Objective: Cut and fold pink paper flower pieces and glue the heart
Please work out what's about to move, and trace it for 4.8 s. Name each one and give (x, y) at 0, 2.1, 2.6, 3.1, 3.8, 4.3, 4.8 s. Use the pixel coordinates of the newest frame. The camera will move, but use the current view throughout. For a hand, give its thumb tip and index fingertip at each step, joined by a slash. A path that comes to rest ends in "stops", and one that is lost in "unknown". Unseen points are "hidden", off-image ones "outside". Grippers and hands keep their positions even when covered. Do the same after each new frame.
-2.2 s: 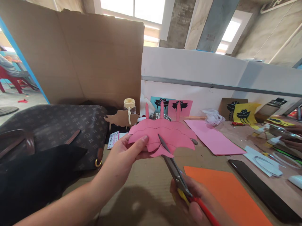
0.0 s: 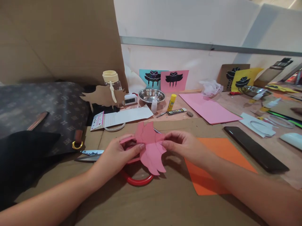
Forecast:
large pink paper cutout: (149, 148) (151, 154) (155, 157) (158, 160) (159, 168) (161, 159) (159, 160)

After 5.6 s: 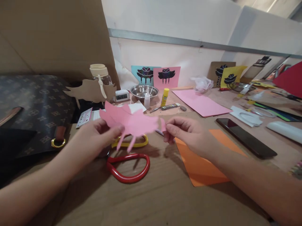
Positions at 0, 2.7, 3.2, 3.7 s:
small pink paper piece: (163, 126) (159, 153) stops
right hand: (163, 126)/(165, 135) (168, 147)/(169, 151) (180, 135)/(172, 131) (175, 137)/(171, 132)

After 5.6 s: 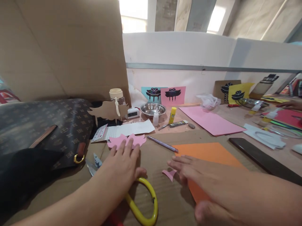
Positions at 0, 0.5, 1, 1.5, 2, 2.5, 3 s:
scissors with red and yellow handles: (120, 195) (111, 185) stops
small pink paper piece: (170, 174) (160, 168) stops
left hand: (140, 167)/(139, 149) (155, 177)/(152, 163) (154, 188)/(161, 179) (153, 190)/(162, 179) (153, 195)/(162, 177) (166, 213)/(161, 177) (168, 215)/(162, 178)

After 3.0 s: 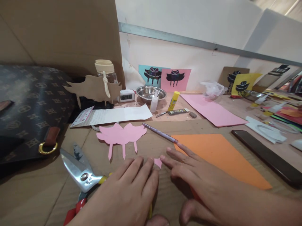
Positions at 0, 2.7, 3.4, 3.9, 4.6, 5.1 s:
right hand: outside/(166, 173) (196, 158)/(182, 153) (179, 165)/(165, 163) (181, 165)/(162, 159) (176, 169)/(161, 156) (185, 182)/(167, 157)

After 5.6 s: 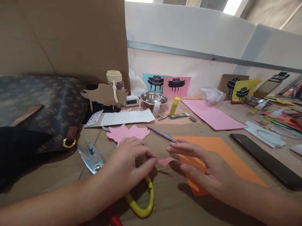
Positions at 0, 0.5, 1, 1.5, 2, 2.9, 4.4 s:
small pink paper piece: (164, 162) (165, 163) (164, 162) (169, 173) (166, 172) (164, 164) (158, 159)
left hand: (154, 160)/(153, 167) (156, 159)/(153, 167) (154, 163)/(156, 167) (157, 175)/(163, 163) (159, 168)/(158, 173) (166, 183)/(167, 177) (170, 199)/(164, 170)
right hand: (180, 166)/(171, 149) (172, 157)/(175, 166) (174, 165)/(175, 169) (186, 182)/(180, 183) (172, 171)/(173, 178) (167, 161)/(175, 166) (171, 178)/(162, 172)

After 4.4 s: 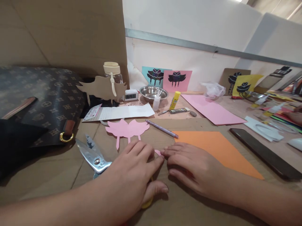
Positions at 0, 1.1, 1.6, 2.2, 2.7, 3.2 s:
left hand: (169, 190)/(163, 163) (172, 189)/(162, 159) (168, 186)/(164, 158) (168, 186)/(163, 156) (168, 182)/(161, 154) (167, 180)/(160, 153)

